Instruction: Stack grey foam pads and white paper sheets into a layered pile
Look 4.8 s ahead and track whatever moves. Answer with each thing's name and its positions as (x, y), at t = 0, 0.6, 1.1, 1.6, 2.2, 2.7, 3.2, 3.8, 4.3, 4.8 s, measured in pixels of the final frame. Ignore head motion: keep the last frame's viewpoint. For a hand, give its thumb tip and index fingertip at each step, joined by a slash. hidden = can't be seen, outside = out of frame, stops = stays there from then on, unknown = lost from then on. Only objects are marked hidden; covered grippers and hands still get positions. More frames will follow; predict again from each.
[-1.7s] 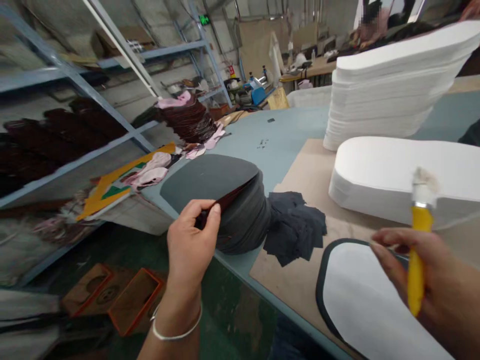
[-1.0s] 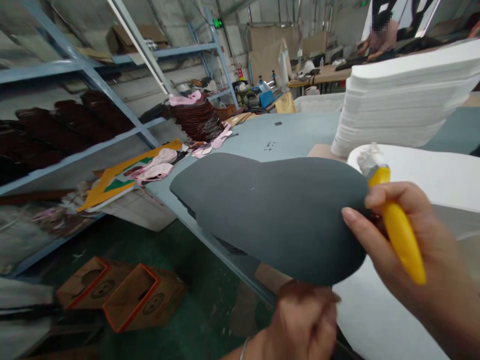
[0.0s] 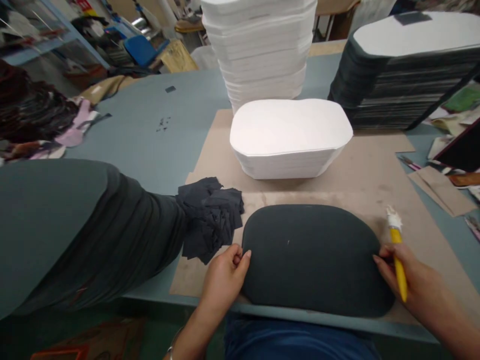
yellow-handled glue brush: (397, 252) (405, 245) (404, 254) (398, 65) (239, 82) (286, 63) (363, 82) (291, 115) (431, 63) (471, 91)
dark grey oval foam pad: (315, 260) (311, 254) (313, 254) (310, 239) stops
left hand: (250, 252)/(241, 267) (245, 251)/(238, 251) (246, 255)/(242, 243) (288, 187)/(290, 169) (302, 168)/(298, 156) (305, 168)/(301, 151) (301, 164)/(302, 155) (280, 88)/(283, 122) (326, 124)/(319, 127) (344, 110)/(338, 104)
right hand: (373, 262)/(378, 258) (372, 255)/(383, 250) (375, 261)/(382, 256) (338, 47)/(331, 79) (225, 79)/(231, 88) (278, 80)/(279, 76) (350, 88)/(353, 97) (276, 126)/(283, 132) (396, 72)/(393, 78) (435, 87)/(414, 94)

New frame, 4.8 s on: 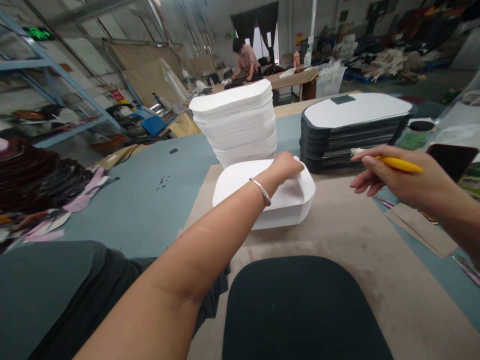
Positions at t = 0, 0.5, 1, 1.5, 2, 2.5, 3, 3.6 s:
yellow-handled glue brush: (386, 160) (324, 156) (291, 176) (278, 179) (271, 180) hidden hidden (394, 307)
white oval paper sheet: (263, 183) (264, 183) (197, 155) (155, 103) (30, 73) hidden (304, 298) (306, 329)
left hand: (308, 167)/(301, 164) (294, 162)/(287, 163) (152, 102)/(153, 93) unknown
right hand: (359, 159)/(352, 159) (304, 165)/(308, 164) (282, 198)/(284, 187) (270, 196)/(271, 188) (254, 195)/(261, 190) (299, 200)/(280, 193) unknown

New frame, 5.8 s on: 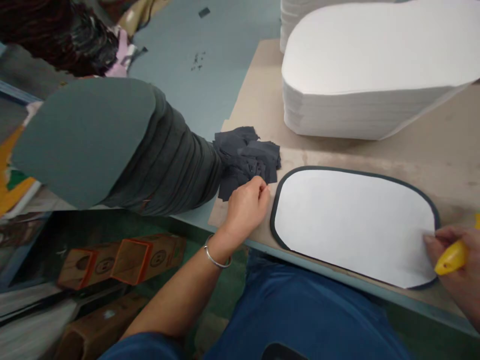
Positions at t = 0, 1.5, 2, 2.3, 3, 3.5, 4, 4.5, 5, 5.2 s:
yellow-handled glue brush: (461, 250) hidden hidden hidden (339, 200) (408, 210) (421, 221) (392, 183) (383, 181) (382, 181)
small black fabric patch: hidden hidden hidden (229, 190) (302, 197) (346, 208) (352, 210) (351, 187) stops
small black fabric patch: hidden hidden hidden (233, 193) (298, 204) (235, 196) (241, 201) stops
left hand: (273, 189)/(271, 195) (302, 207)/(306, 200) (228, 192)/(231, 191) (220, 194)/(226, 190) (286, 204)/(295, 199) (219, 194)/(217, 186) (331, 205)/(324, 189) (335, 180)/(343, 165) (334, 177)/(335, 165) (340, 187)/(347, 179)

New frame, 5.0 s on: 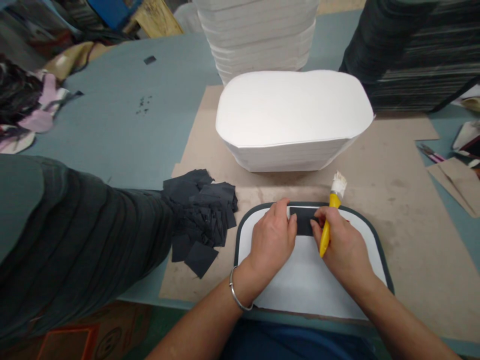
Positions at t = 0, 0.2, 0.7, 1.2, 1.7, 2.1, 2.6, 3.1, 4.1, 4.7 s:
yellow-handled glue brush: (331, 214) (330, 213) (287, 247) (212, 304) (28, 320) hidden outside (422, 265) (424, 263) (368, 287)
dark grey oval foam pad: (19, 205) (19, 205) (19, 205) (19, 205) (40, 212) (139, 226) (312, 259) (320, 260) (311, 256) (309, 255)
left hand: (289, 216)/(289, 202) (294, 229)/(299, 218) (251, 250)/(257, 261) unknown

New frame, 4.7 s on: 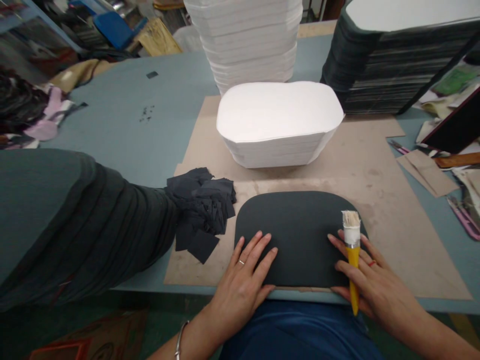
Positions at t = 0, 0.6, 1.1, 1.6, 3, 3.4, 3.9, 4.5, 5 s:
yellow-handled glue brush: (353, 260) (357, 258) (395, 238) (418, 149) (293, 39) (338, 43) (344, 84) (341, 88) (421, 22)
dark grey oval foam pad: (301, 239) (301, 236) (301, 236) (299, 230) stops
left hand: (265, 280)/(278, 251) (267, 279)/(272, 246) (235, 240)/(236, 224) (249, 190)/(255, 176) (293, 156)/(288, 138) (290, 154)/(288, 136) (282, 114)/(278, 130) (265, 86)/(265, 100) (287, 103)/(282, 112)
right hand: (335, 284)/(335, 271) (339, 281)/(340, 266) (357, 250)/(370, 238) (413, 161)/(387, 138) (282, 55)/(284, 54) (326, 56)/(329, 57) (328, 95)/(334, 101) (330, 97)/(328, 106) (385, 33)/(375, 41)

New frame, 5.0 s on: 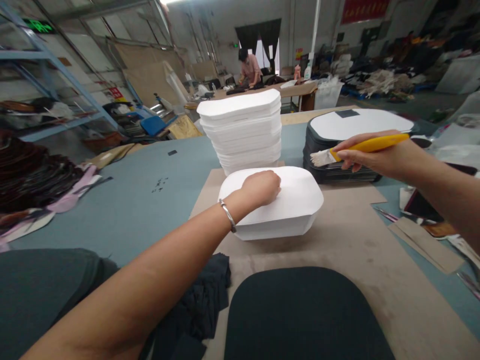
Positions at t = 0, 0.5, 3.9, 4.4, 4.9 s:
yellow-handled glue brush: (359, 149) (294, 160) (454, 270) (450, 296) hidden
white oval paper sheet: (271, 193) (270, 195) (325, 294) (321, 298) (318, 315)
left hand: (277, 190)/(274, 194) (287, 196)/(289, 198) (241, 333)/(232, 326) (243, 327)/(234, 328) (233, 305)/(225, 317)
right hand: (337, 155)/(333, 153) (296, 173)/(288, 169) (400, 283)/(423, 262) (400, 315)/(425, 288) unknown

